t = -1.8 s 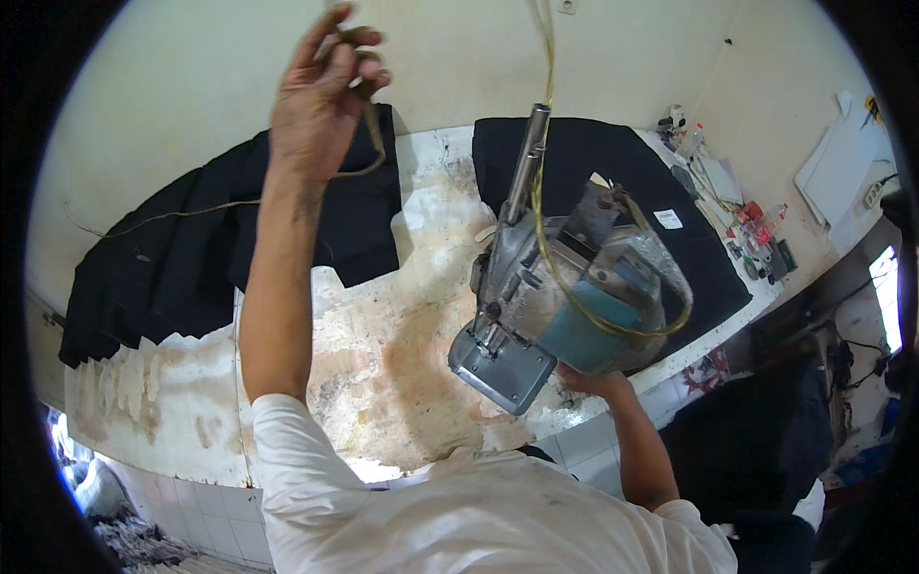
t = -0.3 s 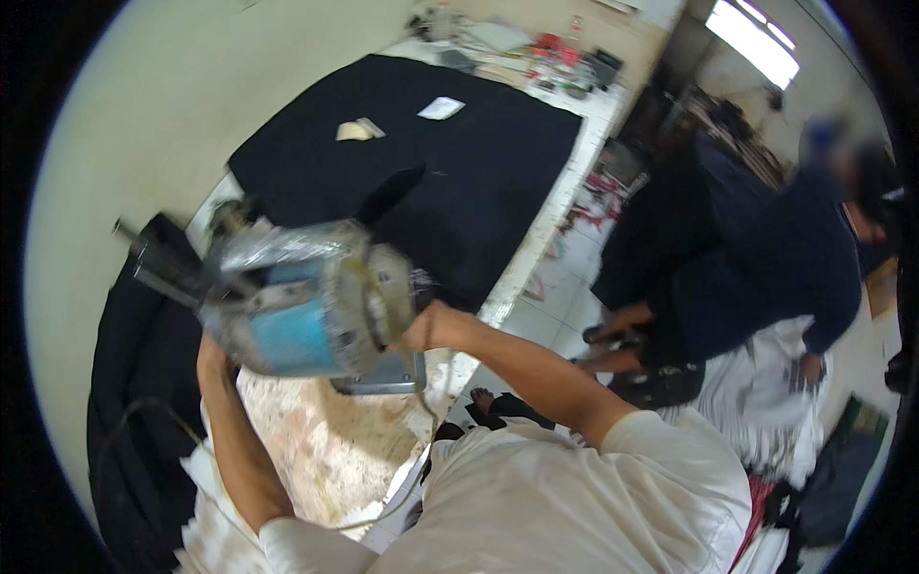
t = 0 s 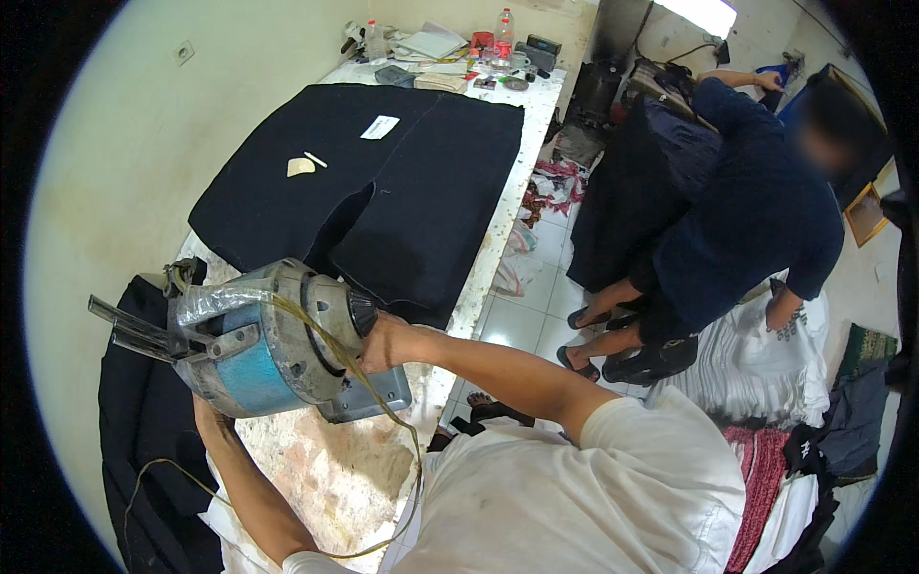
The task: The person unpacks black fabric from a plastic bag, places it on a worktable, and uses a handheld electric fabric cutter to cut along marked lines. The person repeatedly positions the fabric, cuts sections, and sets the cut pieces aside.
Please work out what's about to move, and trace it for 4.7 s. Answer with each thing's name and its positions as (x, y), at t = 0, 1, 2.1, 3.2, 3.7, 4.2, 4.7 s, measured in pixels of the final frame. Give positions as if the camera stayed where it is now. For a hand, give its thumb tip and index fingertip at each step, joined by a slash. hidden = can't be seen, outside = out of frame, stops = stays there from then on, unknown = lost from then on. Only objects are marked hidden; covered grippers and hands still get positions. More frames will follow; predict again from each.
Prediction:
blue and silver electric fabric cutter: (261, 342) (280, 336) (298, 315) (288, 351) (277, 354) (288, 350) (302, 305)
left hand: (199, 345)/(211, 337) (206, 343)/(211, 335) (205, 331)/(217, 323) (208, 345)/(218, 333) (203, 350)/(213, 340) (209, 346)/(218, 337) (207, 329)/(218, 320)
right hand: (341, 373)/(320, 340) (358, 366)/(353, 348) (367, 356)/(360, 338) (378, 374)/(362, 352) (364, 374)/(352, 353) (374, 372)/(362, 348) (381, 348)/(363, 335)

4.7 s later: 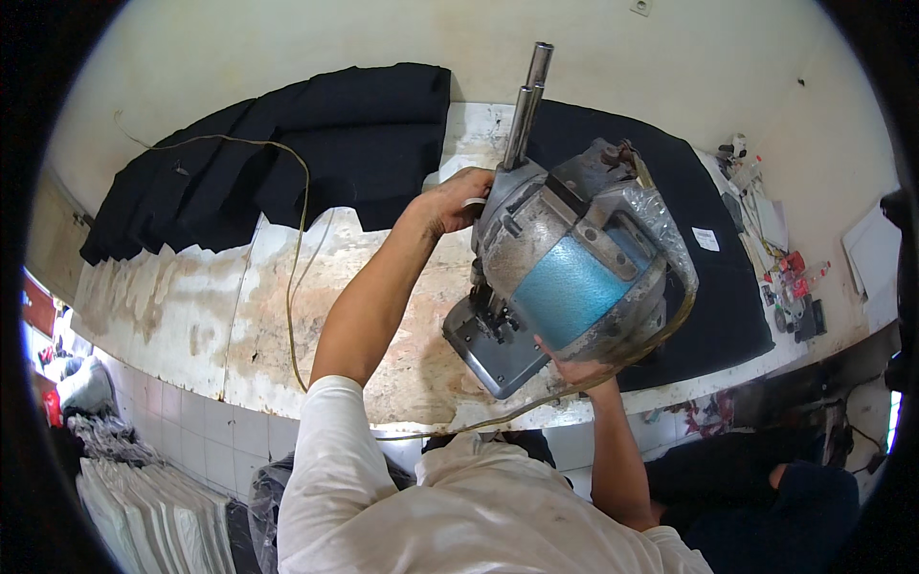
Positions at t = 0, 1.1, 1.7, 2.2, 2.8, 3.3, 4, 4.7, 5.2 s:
left hand: (504, 178)/(514, 185) (509, 190)/(519, 195) (506, 192)/(517, 198) (507, 193)/(517, 197) (508, 182)/(516, 188) (511, 183)/(517, 190) (508, 187)/(518, 192) (505, 197)/(518, 196) (505, 198)/(518, 200)
right hand: (549, 352)/(552, 329) (567, 345)/(547, 333) (563, 347)/(550, 333) (560, 346)/(552, 332) stops

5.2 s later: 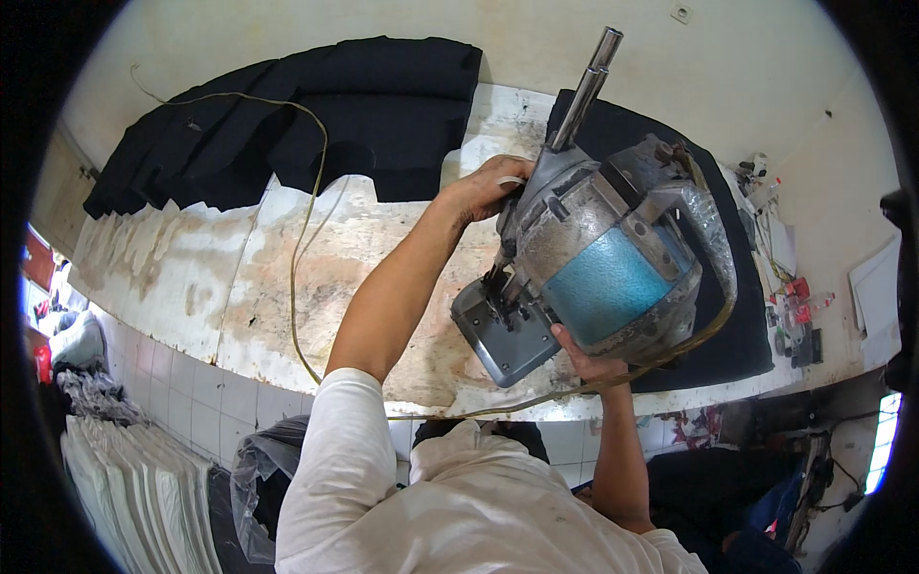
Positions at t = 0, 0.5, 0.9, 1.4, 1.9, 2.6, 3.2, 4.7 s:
blue and silver electric fabric cutter: (596, 255) (597, 255) (597, 255) (582, 262) (575, 261) (484, 226) (559, 263) (770, 427)
left hand: (537, 181)/(549, 185) (539, 186)/(551, 184) (533, 186)/(547, 183) (536, 179)/(544, 181) (519, 83)/(553, 124) (421, 103)/(413, 91) (561, 130)/(534, 123) (824, 341)/(815, 336)
right hand: (568, 337)/(563, 325) (561, 336)/(572, 330) (561, 337)/(573, 328) (566, 344)/(573, 330) (552, 335)/(558, 331) (523, 324)/(558, 276) (542, 348)/(557, 311) (698, 467)/(702, 467)

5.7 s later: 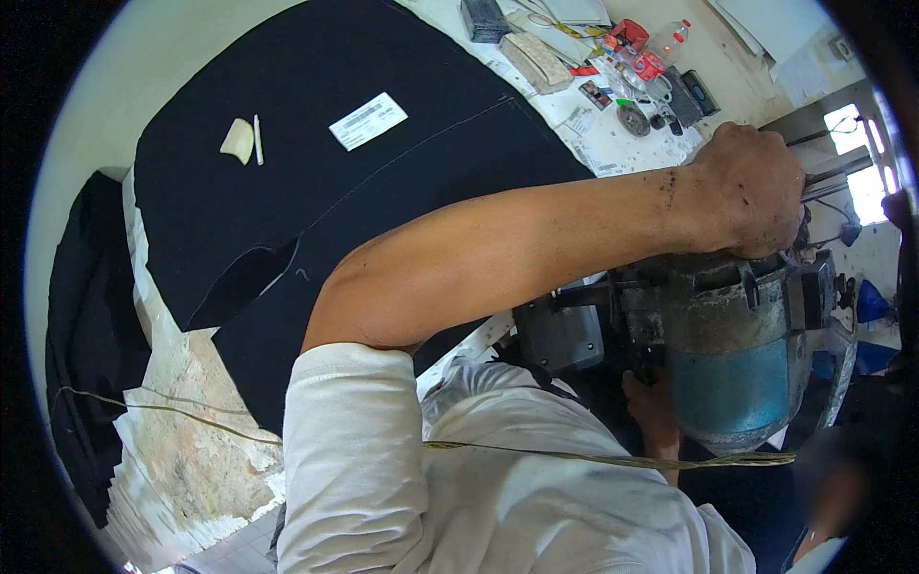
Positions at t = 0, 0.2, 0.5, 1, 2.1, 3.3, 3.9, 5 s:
blue and silver electric fabric cutter: (711, 333) (729, 310) (744, 269) (748, 259) (737, 211) (734, 196) (729, 179) (717, 162)
left hand: (790, 219)/(764, 200) (794, 195)/(769, 177) (790, 140)/(741, 109) (820, 133)/(801, 94) (763, 54)/(756, 31) (553, 237)/(580, 213) (557, 242)/(581, 217) (543, 208)/(555, 181)
right hand: (626, 378)/(629, 387) (650, 352)/(652, 360) (673, 328)/(678, 339) (675, 303)/(683, 315) (665, 275)/(672, 269) (663, 266)/(671, 262) (658, 256)/(666, 259) (646, 239)/(658, 259)

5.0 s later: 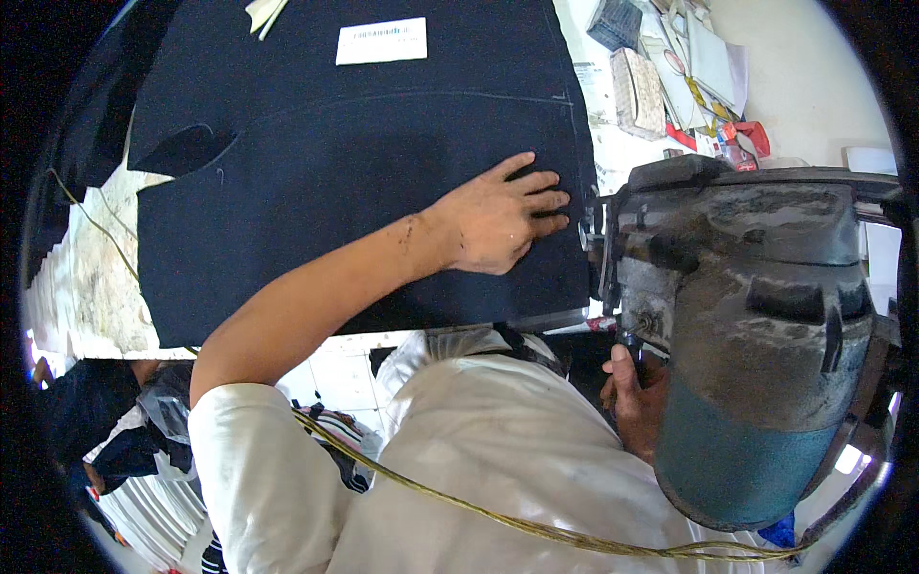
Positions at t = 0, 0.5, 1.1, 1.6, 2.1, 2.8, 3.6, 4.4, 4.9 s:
blue and silver electric fabric cutter: (747, 327) (748, 326) (753, 320) (755, 305) (757, 291) (763, 270) (766, 256) (755, 250) (757, 244)
left hand: (528, 240)/(562, 220) (528, 245)/(560, 224) (526, 248)/(558, 226) (524, 249)/(559, 227) (521, 204)/(553, 180) (522, 209)/(551, 183) (520, 210)/(554, 187) (526, 166)/(554, 140) (529, 171)/(554, 150)
right hand: (614, 348)/(613, 373) (622, 337)/(627, 343) (619, 329)/(617, 348) (617, 317)/(612, 348) (618, 304)/(617, 335) (617, 283)/(608, 321) (613, 284)/(621, 300) (611, 286)/(612, 308) (622, 278)/(663, 272)

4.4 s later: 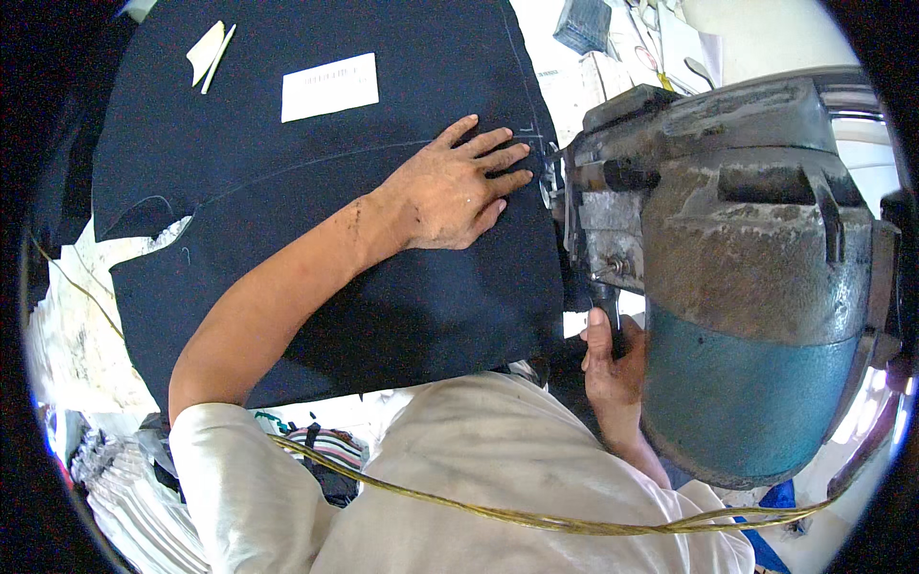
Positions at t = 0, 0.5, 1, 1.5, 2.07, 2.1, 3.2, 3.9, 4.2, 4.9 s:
blue and silver electric fabric cutter: (735, 273) (737, 269) (742, 266) (737, 255) (743, 258) (742, 258) (743, 250) (740, 240) (737, 234) (718, 181)
left hand: (494, 204)/(521, 171) (497, 209)/(522, 182) (497, 213)/(521, 184) (494, 218)/(516, 187) (487, 190)/(510, 159) (487, 191)/(510, 160) (474, 173)/(502, 144) (477, 191)/(503, 161) (474, 198)/(501, 168) (454, 202)/(484, 181)
right hand: (588, 321)/(591, 336) (599, 314)/(641, 298) (597, 306)/(642, 290) (593, 299)/(636, 277) (593, 312)/(641, 287) (592, 312)/(639, 287) (582, 302)/(623, 282) (575, 300)/(629, 272) (572, 294)/(619, 272) (587, 269)/(635, 269)

